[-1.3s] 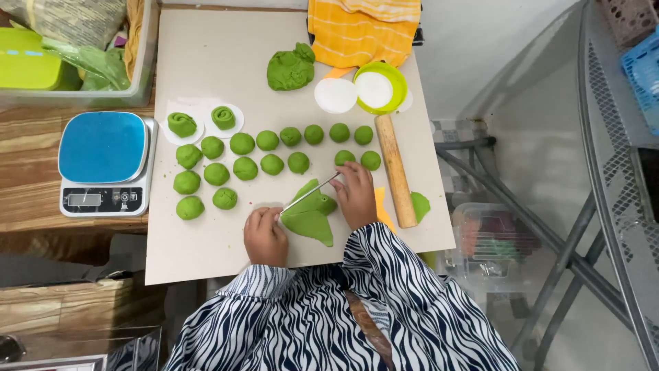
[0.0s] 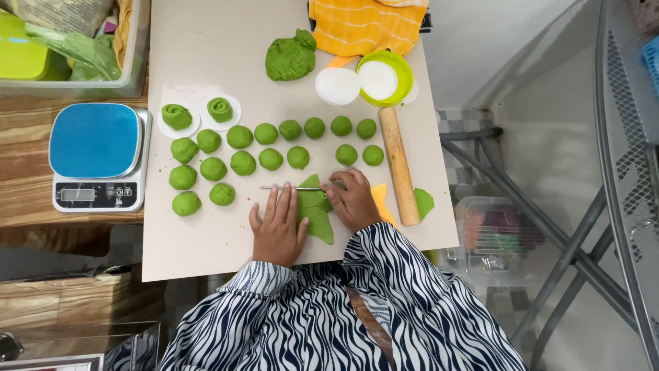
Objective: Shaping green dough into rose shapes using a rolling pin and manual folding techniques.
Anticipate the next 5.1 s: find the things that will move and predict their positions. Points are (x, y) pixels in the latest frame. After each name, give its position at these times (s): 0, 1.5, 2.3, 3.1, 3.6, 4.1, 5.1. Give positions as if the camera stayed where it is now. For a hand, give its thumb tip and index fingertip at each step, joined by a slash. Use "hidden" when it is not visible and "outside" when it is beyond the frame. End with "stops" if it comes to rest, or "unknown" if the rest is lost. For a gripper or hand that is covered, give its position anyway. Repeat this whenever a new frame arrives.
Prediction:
right hand: (330, 190)/(321, 186) (334, 190)/(323, 181) (333, 186)/(320, 173) (333, 189)/(319, 168) (339, 187)/(322, 176) (335, 190)/(318, 178) (344, 188)/(324, 188)

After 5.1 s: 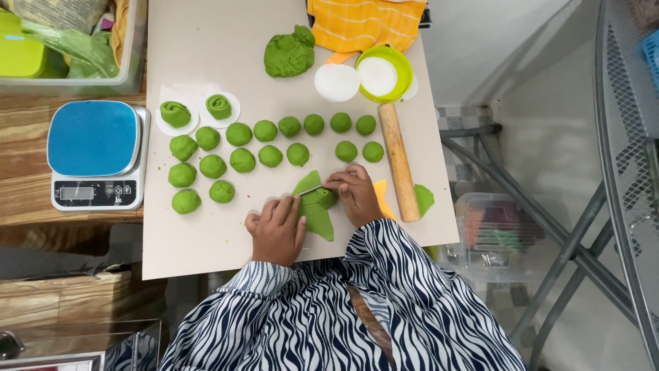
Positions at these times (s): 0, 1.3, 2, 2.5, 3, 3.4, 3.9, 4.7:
thin metal rod: (308, 191) (309, 193) (310, 185) (311, 181) (307, 178) (309, 177) (311, 182) (430, 161)
left hand: (303, 217)/(299, 197) (306, 220)/(301, 199) (305, 217)/(299, 192) (304, 214)/(295, 190) (303, 213)/(292, 187) (306, 214)/(293, 187) (309, 220)/(300, 190) (412, 247)/(421, 223)
right hand: (345, 185)/(324, 185) (346, 186)/(326, 184) (338, 184)/(322, 178) (337, 183)/(320, 174) (332, 185)/(318, 167) (340, 178)/(326, 169) (352, 177)/(341, 176) (441, 202)/(441, 197)

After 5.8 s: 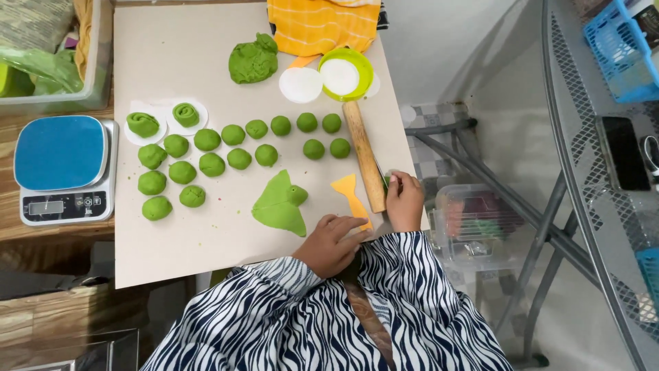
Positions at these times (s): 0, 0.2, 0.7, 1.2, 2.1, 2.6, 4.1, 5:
flat green dough piece shaped into a rose: (280, 204) (280, 204) (280, 202) (279, 201) (278, 198) (278, 197) (279, 190) (285, 188)
left hand: (356, 244)/(371, 233) (306, 229)/(307, 221) (266, 219)/(263, 209) (282, 229)/(277, 211) (283, 220)/(276, 215) (280, 218)/(277, 216) (286, 201)/(282, 197) (272, 195)/(273, 187)
right hand: (394, 178)/(394, 173) (383, 183)/(385, 176) (295, 237)/(296, 217) (297, 228)/(295, 223) (297, 219)/(293, 217) (290, 224)/(292, 220) (308, 190)/(310, 190) (302, 180)/(302, 173)

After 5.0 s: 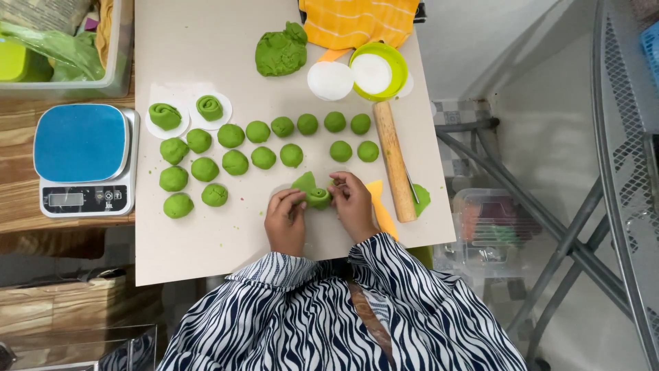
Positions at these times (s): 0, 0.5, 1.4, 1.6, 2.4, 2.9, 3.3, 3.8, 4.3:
left hand: (301, 201)/(303, 194) (301, 203)/(306, 197) (312, 183)/(315, 174) (318, 181)/(323, 174) (314, 180)/(321, 164) (309, 205)/(311, 185) (307, 204)/(307, 183) (294, 205)/(286, 194) (272, 211)/(270, 199)
right hand: (331, 185)/(331, 178) (332, 189)/(326, 187) (324, 206)/(325, 178) (325, 206)/(327, 180) (324, 203)/(327, 184) (325, 203)/(330, 192) (322, 205)/(328, 192) (314, 208)/(324, 188) (319, 202)/(327, 185)

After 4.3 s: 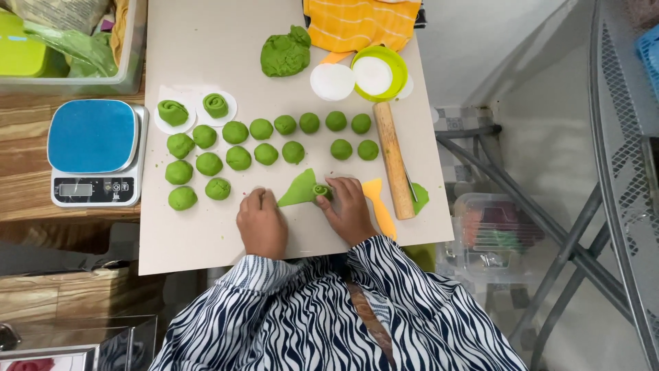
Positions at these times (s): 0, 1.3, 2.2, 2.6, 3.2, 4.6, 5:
left hand: (272, 205)/(270, 194) (278, 197)/(268, 183) (299, 193)/(290, 191) (303, 189)/(296, 187) (312, 189)/(309, 195) (309, 174)/(314, 168) (309, 177)/(316, 173)
right hand: (317, 196)/(326, 180) (327, 169)/(321, 167) (328, 169)/(321, 168) (327, 169)/(321, 168) (321, 177)/(310, 166) (337, 183)/(328, 177) (333, 193)/(329, 188)

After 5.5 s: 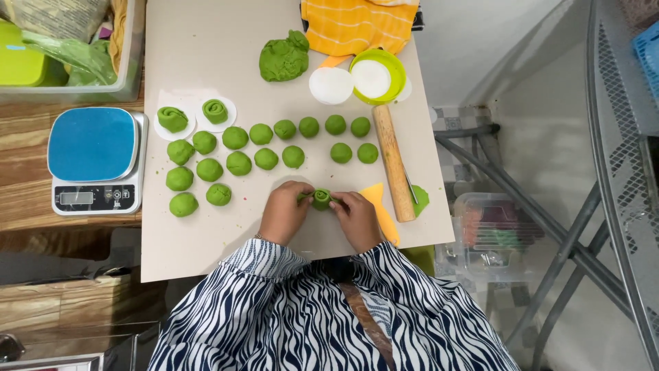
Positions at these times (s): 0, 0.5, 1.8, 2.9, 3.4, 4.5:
left hand: (309, 197)/(312, 189) (307, 195)/(312, 188) (311, 206)/(309, 205) (326, 213)/(315, 217) (320, 212)/(309, 197) (325, 211)/(315, 189)
right hand: (332, 201)/(332, 194) (335, 195)/(332, 191) (335, 203)/(331, 197) (331, 199)/(329, 196) (332, 201)/(329, 192) (344, 209)/(337, 189)

